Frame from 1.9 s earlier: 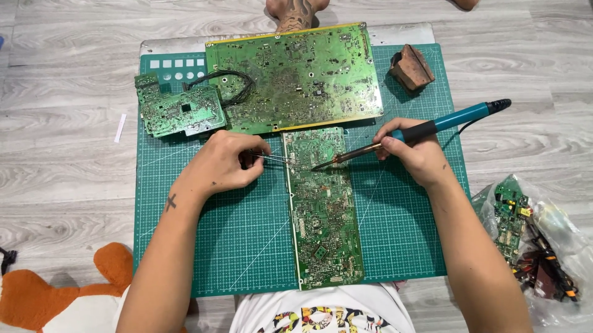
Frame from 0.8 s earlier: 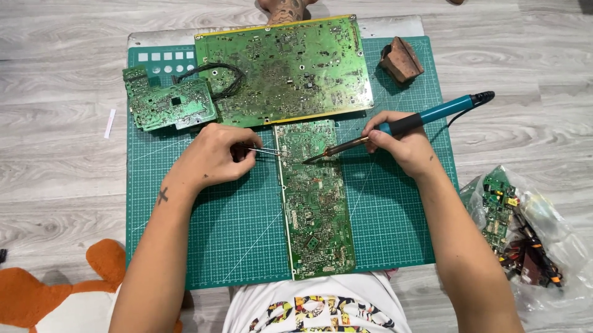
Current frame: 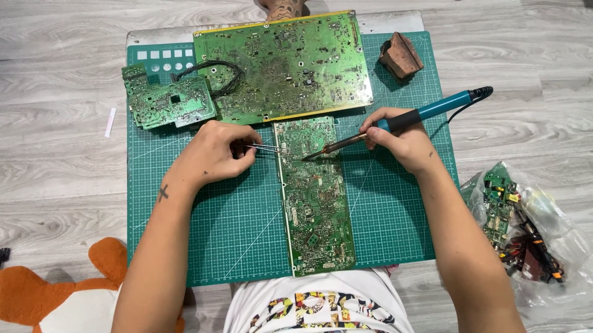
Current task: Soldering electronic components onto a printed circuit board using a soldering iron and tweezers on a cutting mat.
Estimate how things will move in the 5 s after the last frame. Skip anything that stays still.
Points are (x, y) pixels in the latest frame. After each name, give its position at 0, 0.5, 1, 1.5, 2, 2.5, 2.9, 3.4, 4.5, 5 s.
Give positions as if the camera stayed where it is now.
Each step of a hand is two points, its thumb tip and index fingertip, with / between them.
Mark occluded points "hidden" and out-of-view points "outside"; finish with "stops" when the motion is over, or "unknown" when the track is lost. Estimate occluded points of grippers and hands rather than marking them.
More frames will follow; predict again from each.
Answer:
teal and black soldering iron: (390, 125) (390, 125) (397, 121) (399, 120) (403, 118) (400, 122) (395, 125) (392, 127) (399, 124) (390, 131)
right hand: (369, 127)/(363, 129) (369, 127)/(363, 129) (376, 123)/(369, 124) (375, 121)/(369, 122) (380, 116)/(374, 118) (377, 125)/(373, 128) (374, 129)/(370, 132) (370, 131)/(366, 134) (379, 125)/(372, 129) (369, 138)/(363, 141)

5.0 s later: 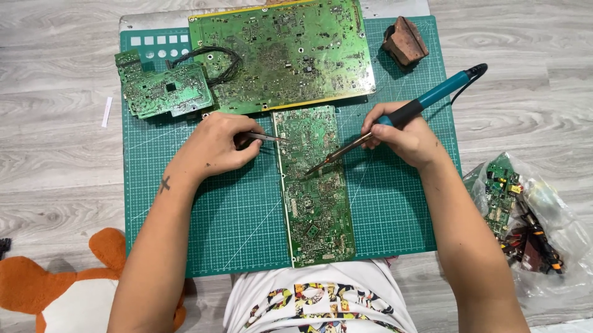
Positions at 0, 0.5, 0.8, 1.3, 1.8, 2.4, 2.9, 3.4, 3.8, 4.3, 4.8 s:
teal and black soldering iron: (392, 120) (383, 128) (385, 124) (389, 119) (379, 123) (411, 107) (410, 104) (418, 96) (418, 93) (433, 92) (430, 91)
metal tweezers: (264, 137) (267, 143) (277, 150) (287, 153) (295, 153) (288, 147) (277, 137) (277, 135) (277, 145) (288, 144) (295, 150)
long narrow green circuit board: (314, 186) (315, 188) (327, 190) (339, 186) (345, 186) (324, 171) (310, 164) stops
left hand: (255, 142)/(260, 141) (274, 156)/(266, 143) (286, 171)/(272, 150) (294, 186)/(273, 154) (300, 207)/(288, 149) (295, 212)/(271, 149) (293, 186)/(257, 142) (276, 139)/(262, 140) (284, 145)/(278, 141) (285, 142)/(285, 136) (297, 197)/(286, 140)
right hand: (371, 128)/(365, 131) (368, 133)/(357, 138) (373, 129)/(360, 136) (388, 119)/(368, 131) (377, 122)/(359, 134) (401, 103)/(390, 111) (406, 97)/(394, 106) (409, 83)/(401, 95) (413, 79)/(405, 91) (427, 74)/(419, 94) (425, 73)/(417, 89)

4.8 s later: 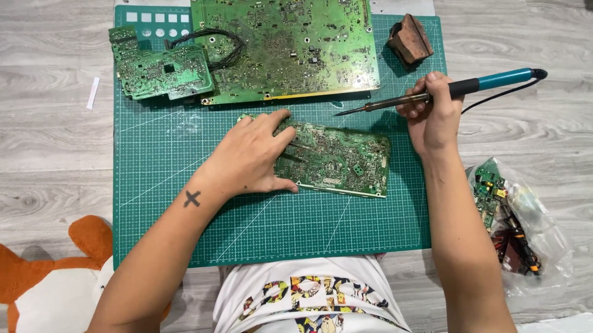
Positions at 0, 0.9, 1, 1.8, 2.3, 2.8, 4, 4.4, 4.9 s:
teal and black soldering iron: (436, 93) (434, 91) (430, 93) (416, 98) (404, 102) (398, 101) (358, 101) stops
metal tweezers: (297, 145) (270, 132) (272, 132) (275, 129) (267, 128) (270, 123) (278, 125) (289, 133) (292, 135)
long narrow green circuit board: (310, 156) (280, 146) stops
left hand: (298, 193)/(289, 134) (276, 137)/(259, 133) (278, 136)/(262, 132) (276, 131)/(269, 125) (268, 129)/(261, 127) (267, 120)/(261, 122) (277, 123)/(270, 122) (287, 133)/(279, 131) (288, 134)/(280, 133)
right hand: (433, 74)/(423, 90) (430, 71)/(420, 89) (426, 74)/(419, 88) (408, 82)/(404, 96) (393, 87)/(389, 100) (385, 87)/(378, 93) (358, 121)/(357, 127) (327, 146)/(324, 127) (326, 142)/(321, 135)

